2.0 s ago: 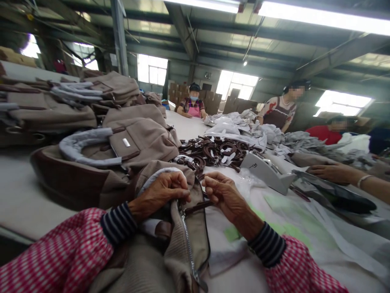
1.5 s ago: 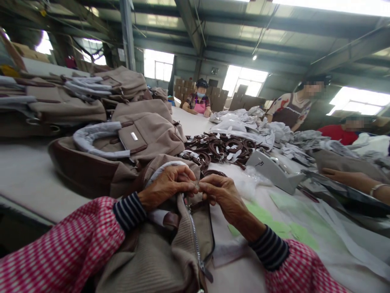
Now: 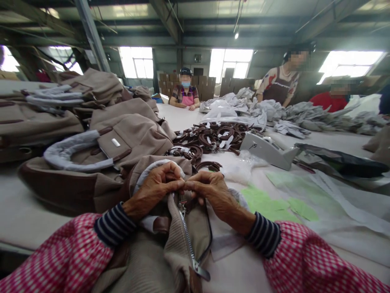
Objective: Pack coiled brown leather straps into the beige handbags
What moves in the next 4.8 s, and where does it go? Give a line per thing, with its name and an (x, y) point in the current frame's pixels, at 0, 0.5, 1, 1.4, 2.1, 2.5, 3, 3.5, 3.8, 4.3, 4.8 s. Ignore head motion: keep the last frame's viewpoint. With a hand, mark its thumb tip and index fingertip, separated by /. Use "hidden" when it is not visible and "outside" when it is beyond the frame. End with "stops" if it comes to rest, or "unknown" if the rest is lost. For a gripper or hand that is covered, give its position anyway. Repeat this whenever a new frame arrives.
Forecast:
beige handbag with wrapped handles: (163, 244) (163, 242) (163, 240) (164, 240) (165, 242) (152, 251) (149, 250) (139, 256) (146, 263) (148, 259) (143, 268)
coiled brown leather strap: (208, 168) (207, 169) (207, 168) (207, 168) (210, 168) (208, 174) (213, 162) (192, 194) (189, 206) (184, 196) (184, 207)
left hand: (187, 183)/(178, 179) (189, 184)/(178, 179) (190, 184)/(180, 179) (187, 183)/(178, 179) (186, 182)/(188, 184) (159, 195)/(172, 205) (154, 189)/(162, 197) (154, 184)/(164, 193) (158, 188)/(169, 197) (159, 186)/(169, 198) (155, 188)/(165, 200)
right hand: (184, 183)/(184, 188) (183, 182)/(185, 189) (181, 185)/(184, 190) (182, 182)/(185, 186) (192, 179)/(192, 181) (214, 188)/(210, 187) (224, 173)/(221, 178) (209, 206)/(212, 207) (203, 230)/(188, 218) (193, 205)/(189, 209) (210, 212)/(183, 204)

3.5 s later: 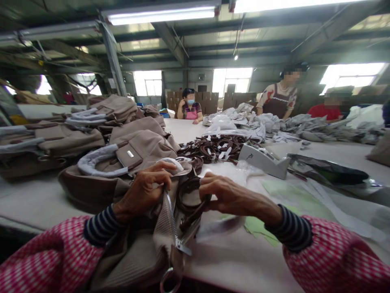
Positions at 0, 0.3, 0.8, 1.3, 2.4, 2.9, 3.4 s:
beige handbag with wrapped handles: (149, 240) (154, 244) (157, 240) (153, 246) (159, 233) (174, 201) (175, 238)
coiled brown leather strap: (191, 195) (189, 207) (185, 199) (185, 206) hidden hidden hidden
right hand: (205, 206)/(207, 206) (200, 227)/(188, 217) (192, 206)/(189, 209) (206, 212)/(184, 203) (181, 199)/(184, 202) (182, 190)/(181, 184) (197, 208)/(193, 208)

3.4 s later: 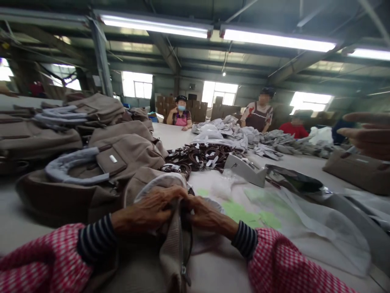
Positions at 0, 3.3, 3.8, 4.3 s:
beige handbag with wrapped handles: (110, 161) hidden hidden (119, 135)
coiled brown leather strap: hidden (171, 175) (181, 175) (181, 175)
right hand: (183, 218)/(179, 219) (173, 173)/(173, 175) (210, 207)/(207, 209) (186, 197)/(185, 200)

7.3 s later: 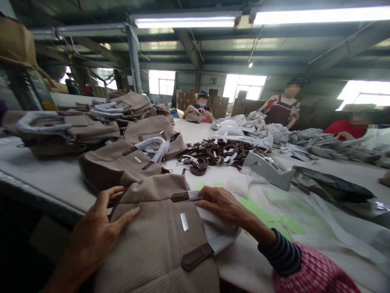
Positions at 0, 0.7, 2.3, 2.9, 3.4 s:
beige handbag with wrapped handles: (161, 236) (173, 205) (166, 212) (164, 195) (157, 208)
left hand: (134, 200)/(125, 189) (171, 162)/(180, 162) (202, 201)/(194, 197) (183, 178)/(188, 187) unknown
right hand: (198, 201)/(201, 201) (230, 196)/(229, 194) (196, 207)/(192, 202) (202, 197)/(199, 201) (201, 183)/(201, 182)

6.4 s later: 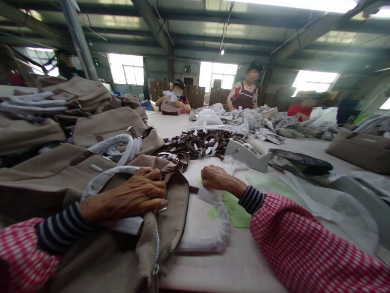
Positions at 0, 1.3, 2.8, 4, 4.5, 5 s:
beige handbag with wrapped handles: (125, 236) (115, 239) (125, 228) (140, 218) stops
left hand: (168, 200)/(157, 205) (158, 195)/(155, 206) (160, 185)/(162, 188) (164, 184)/(164, 186) (168, 187)/(167, 189) (168, 183)/(167, 186)
right hand: (206, 182)/(204, 181) (209, 180)/(207, 180) (170, 195)/(168, 199) (172, 187)/(168, 184) (200, 151)/(196, 150) (198, 148)/(198, 147)

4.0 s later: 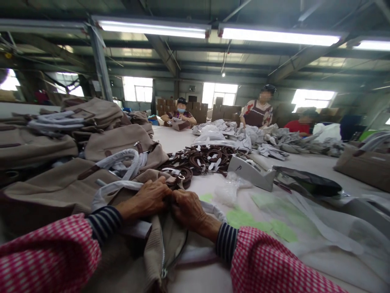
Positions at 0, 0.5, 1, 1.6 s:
coiled brown leather strap: (183, 177) (183, 177) (183, 177) (200, 186)
right hand: (174, 205)/(170, 202) (203, 167)/(199, 166) (201, 164)/(202, 163) (229, 177)/(228, 178)

